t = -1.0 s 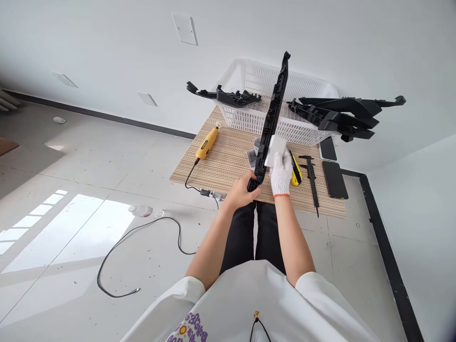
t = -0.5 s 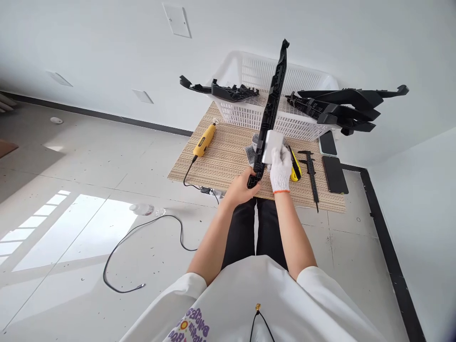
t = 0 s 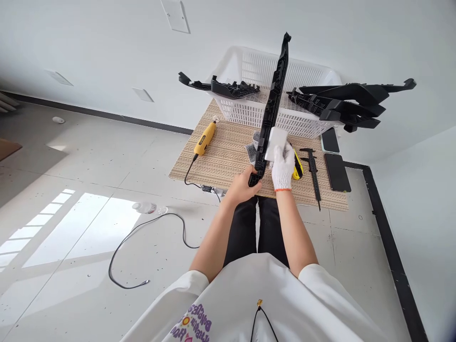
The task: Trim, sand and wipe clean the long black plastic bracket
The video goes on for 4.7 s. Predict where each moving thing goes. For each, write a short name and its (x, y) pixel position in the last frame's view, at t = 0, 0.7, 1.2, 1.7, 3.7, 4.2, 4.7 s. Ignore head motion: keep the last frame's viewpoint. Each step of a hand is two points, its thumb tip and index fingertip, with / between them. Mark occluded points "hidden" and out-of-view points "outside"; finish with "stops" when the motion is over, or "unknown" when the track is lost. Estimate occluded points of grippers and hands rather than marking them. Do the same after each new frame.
right hand: (282, 144)/(281, 139) (281, 144)/(281, 142) (281, 145)/(280, 144) (281, 145)/(281, 143) (279, 145)/(275, 151) (278, 147)/(275, 153) (279, 155)/(271, 158)

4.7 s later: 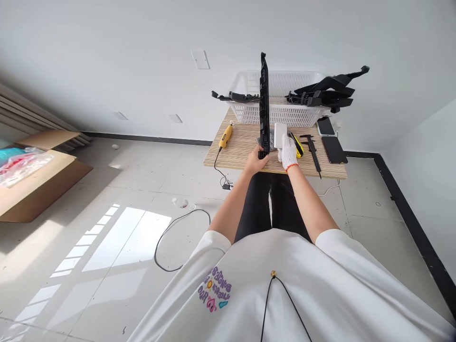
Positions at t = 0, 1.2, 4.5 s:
long black plastic bracket: (264, 106) (270, 106) (274, 105)

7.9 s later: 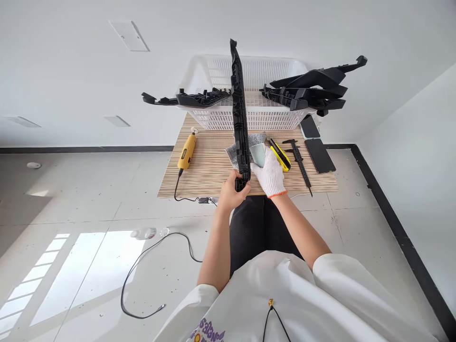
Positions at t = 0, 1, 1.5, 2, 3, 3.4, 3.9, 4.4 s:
long black plastic bracket: (239, 115) (233, 108) (239, 107) stops
white and grey-green sanding block: (259, 155) (246, 143) (248, 144) (250, 145) (250, 145) (250, 146) (254, 146) (258, 142)
right hand: (252, 162)/(262, 146) (250, 140)/(249, 145) unknown

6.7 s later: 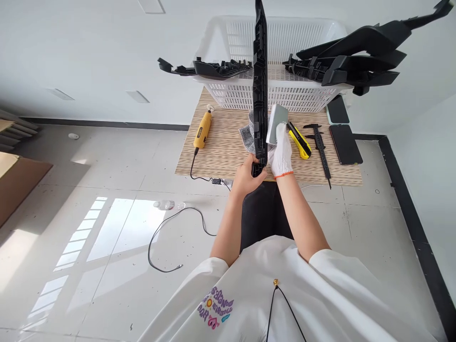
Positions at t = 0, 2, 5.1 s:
left hand: (264, 170)/(256, 167) (263, 170)/(256, 166) (266, 165)/(253, 149)
right hand: (283, 123)/(268, 128) (282, 124)/(269, 128) (288, 128)/(276, 135)

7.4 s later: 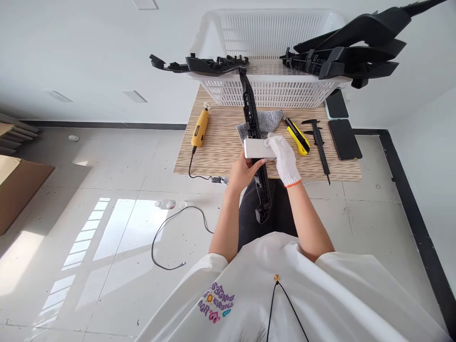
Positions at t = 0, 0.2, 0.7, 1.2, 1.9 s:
white and grey-green sanding block: hidden (259, 148) (258, 151) (260, 152) (272, 140)

